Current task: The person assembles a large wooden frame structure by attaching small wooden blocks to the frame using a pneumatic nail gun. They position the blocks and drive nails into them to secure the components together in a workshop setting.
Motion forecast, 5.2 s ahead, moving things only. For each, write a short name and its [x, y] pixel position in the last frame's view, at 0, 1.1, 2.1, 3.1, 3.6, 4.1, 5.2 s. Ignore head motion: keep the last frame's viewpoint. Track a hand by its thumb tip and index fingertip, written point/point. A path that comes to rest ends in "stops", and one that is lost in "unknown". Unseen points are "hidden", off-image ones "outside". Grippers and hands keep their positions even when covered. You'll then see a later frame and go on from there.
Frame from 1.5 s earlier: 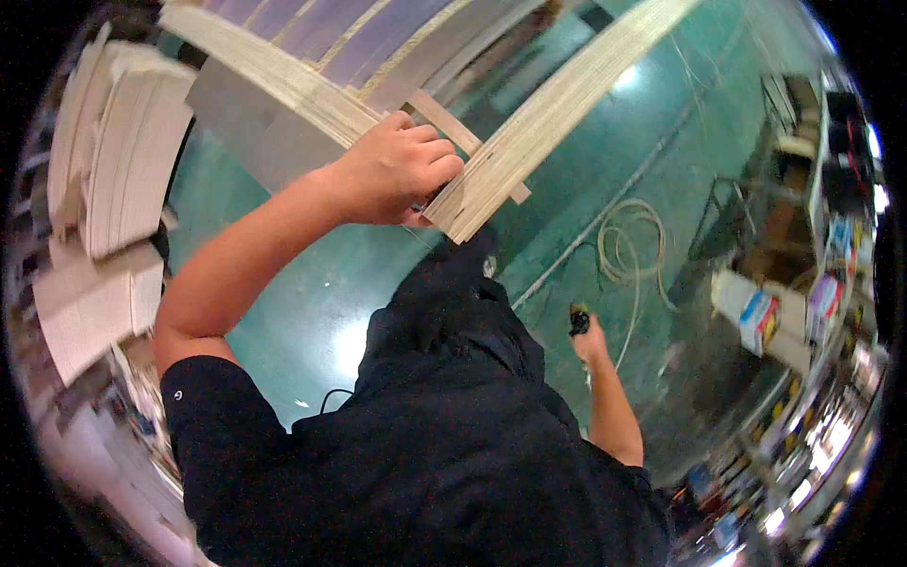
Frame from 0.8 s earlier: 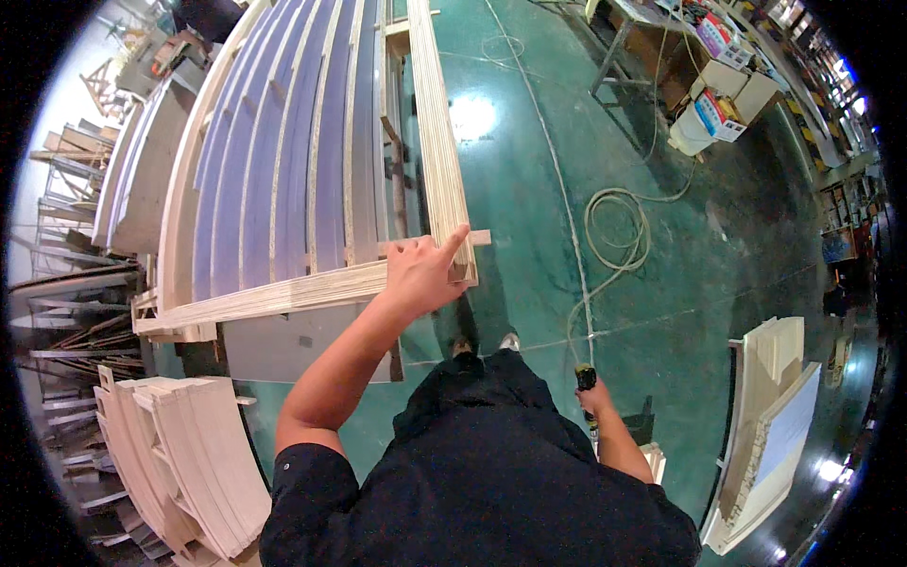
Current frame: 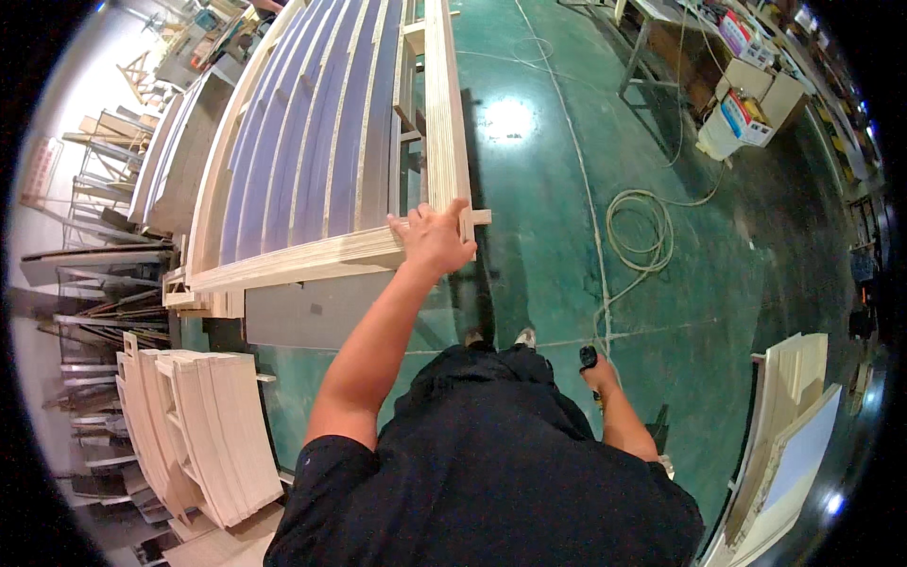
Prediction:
yellow pneumatic nail gun: [588, 357] [570, 351] [569, 328] [515, 215] [475, 227] stops
left hand: [467, 244]/[460, 203] [446, 256]/[437, 224] [454, 258]/[442, 237] [416, 267]/[422, 222] [411, 264]/[416, 238] stops
right hand: [580, 373]/[589, 358] [563, 368]/[571, 349] [563, 348]/[570, 324] [488, 230]/[505, 220] [457, 233]/[477, 213] stops

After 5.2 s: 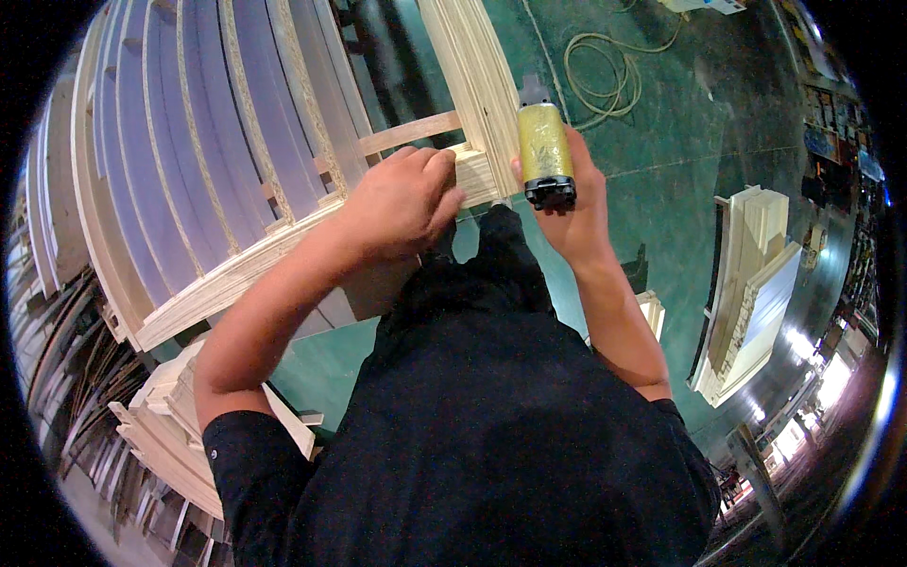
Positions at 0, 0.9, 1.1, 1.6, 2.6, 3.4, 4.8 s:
yellow pneumatic nail gun: [543, 149] [574, 155] [587, 158] [609, 225] [553, 249] [555, 263] hidden
left hand: [450, 206]/[442, 174] [443, 195]/[529, 82] [445, 194]/[535, 95] [455, 201]/[528, 106] [470, 201]/[522, 115] [464, 210]/[531, 118] [170, 340]/[135, 327]
right hand: [516, 161]/[542, 129] [532, 166]/[561, 136] [541, 168]/[557, 149] [557, 241]/[581, 221] [502, 272]/[524, 249] [508, 293]/[529, 255] [429, 347]/[443, 347]

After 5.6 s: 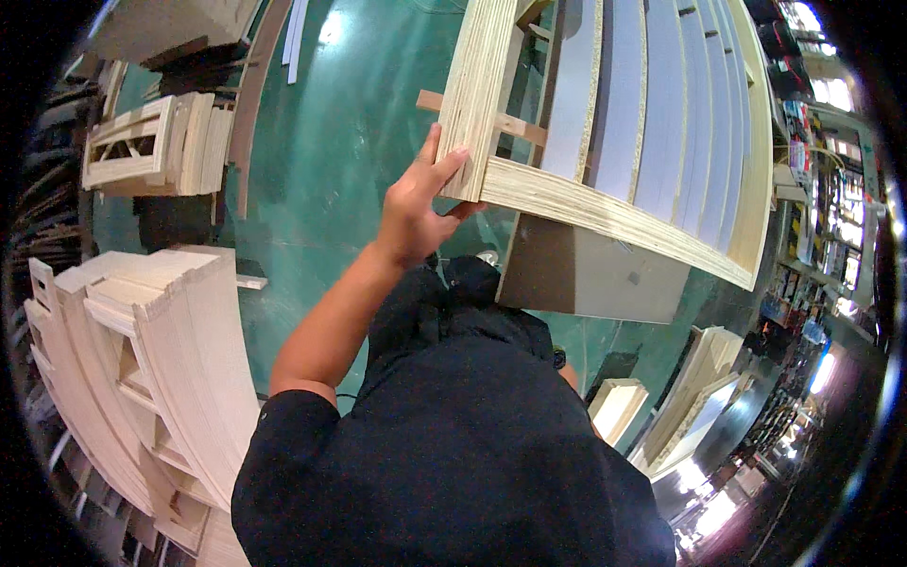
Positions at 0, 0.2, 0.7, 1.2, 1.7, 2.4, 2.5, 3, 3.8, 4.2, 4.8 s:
yellow pneumatic nail gun: [558, 359] [542, 351] [502, 331] [506, 327] [502, 322] [473, 327] [468, 328] [457, 327] [479, 262] [469, 255] [459, 352]
left hand: [482, 205]/[463, 147] [474, 211]/[464, 154] [433, 188]/[468, 139] [436, 193]/[451, 152] [438, 192]/[452, 151] [400, 147]/[474, 136] [410, 121]/[497, 139] [425, 134]/[515, 201] [444, 153]/[506, 201] [457, 156]/[512, 198] [428, 184]/[497, 189]
right hand: [546, 369]/[554, 364] [533, 367]/[542, 359] [496, 343]/[500, 333] [498, 337]/[503, 334] [497, 324]/[496, 324] [466, 333]/[474, 323] [456, 333]/[464, 325] [431, 331]/[462, 322] [445, 261]/[473, 232] [438, 255]/[464, 236] [442, 379]/[467, 333]

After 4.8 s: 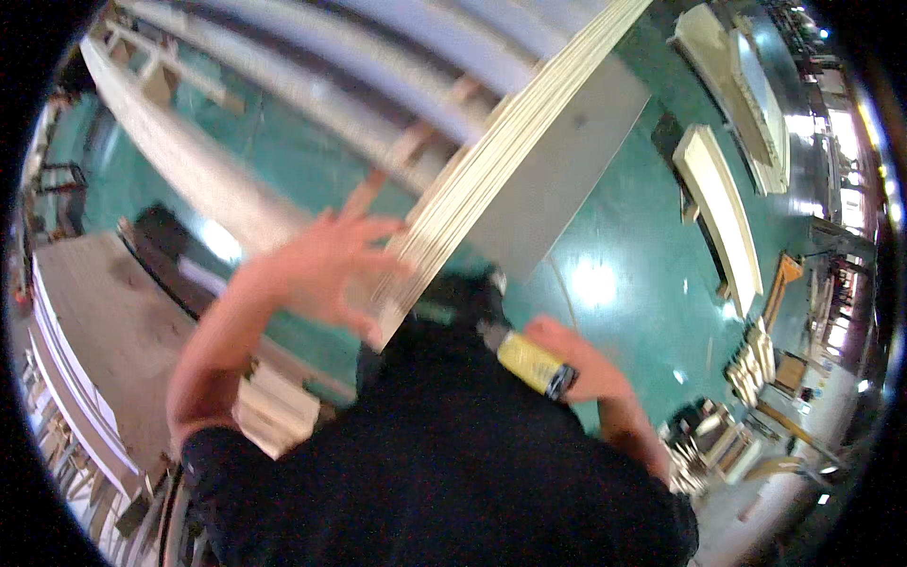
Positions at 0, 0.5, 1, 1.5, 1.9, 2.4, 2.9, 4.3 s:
yellow pneumatic nail gun: [530, 361] [636, 271] [705, 229] [651, 33] outside outside outside hidden
left hand: [372, 337]/[405, 270] [605, 239]/[600, 236] [695, 126]/[686, 132] [607, 26]/[600, 29] outside outside unknown
right hand: [540, 390]/[521, 345] [631, 285]/[634, 274] [698, 239]/[705, 241] [647, 32]/[644, 34] outside outside outside unknown

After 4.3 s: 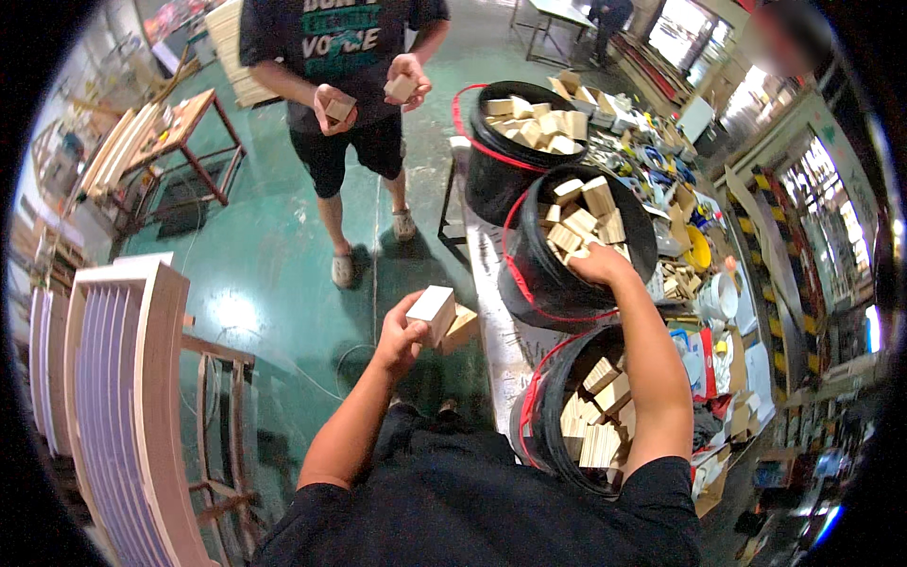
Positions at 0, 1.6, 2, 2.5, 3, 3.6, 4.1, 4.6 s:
small plywood block: [431, 312] outside outside outside outside outside outside outside
small plywood block: [578, 258] [141, 501] [146, 483] [152, 484] [153, 490] [153, 490] [151, 493] [143, 494]
left hand: [423, 325]/[430, 293] outside outside outside outside outside outside outside
right hand: [569, 262]/[591, 250] [145, 493]/[143, 503] [154, 486]/[140, 478] [161, 491]/[142, 470] [162, 495]/[144, 473] [162, 497]/[143, 472] [157, 502]/[136, 469] [391, 535]/[396, 523]

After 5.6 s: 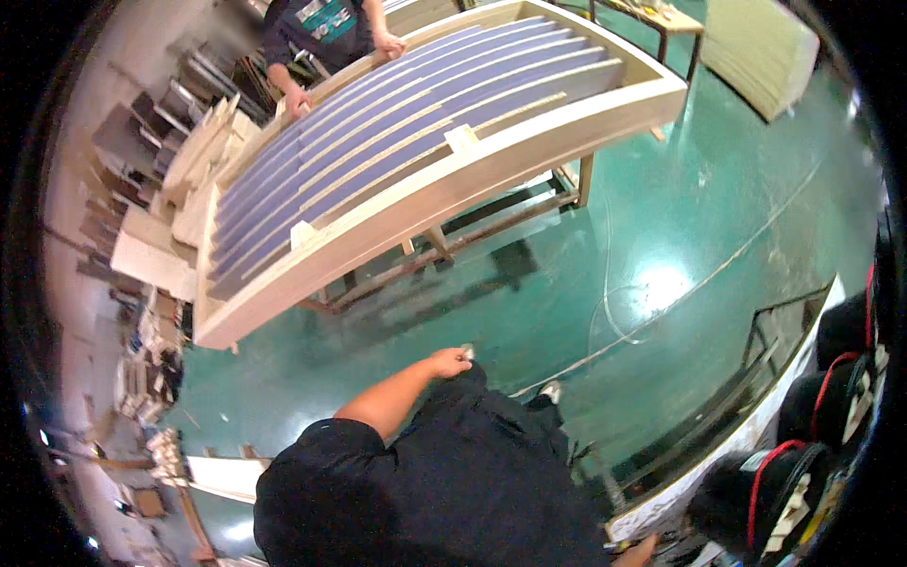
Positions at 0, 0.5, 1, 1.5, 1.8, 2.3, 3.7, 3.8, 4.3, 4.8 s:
yellow pneumatic nail gun: hidden [595, 402] [425, 228] [328, 218] [315, 232] [302, 229] [308, 232] [321, 226] [470, 157] [489, 127]
left hand: [469, 366]/[464, 362] [427, 328]/[430, 317] [309, 270]/[307, 225] [306, 280]/[309, 233] [312, 276]/[315, 233] [316, 271]/[309, 225] [315, 271]/[312, 226] [313, 270]/[311, 227] [368, 202]/[365, 175] [473, 183]/[472, 132]
right hand: [650, 509]/[654, 512] [583, 414]/[592, 407] [420, 256]/[423, 234] [325, 232]/[328, 228] [318, 230]/[320, 225] [302, 228]/[302, 227] [309, 229]/[309, 226] [322, 224]/[322, 223] [478, 150]/[468, 158] [500, 120]/[485, 124]

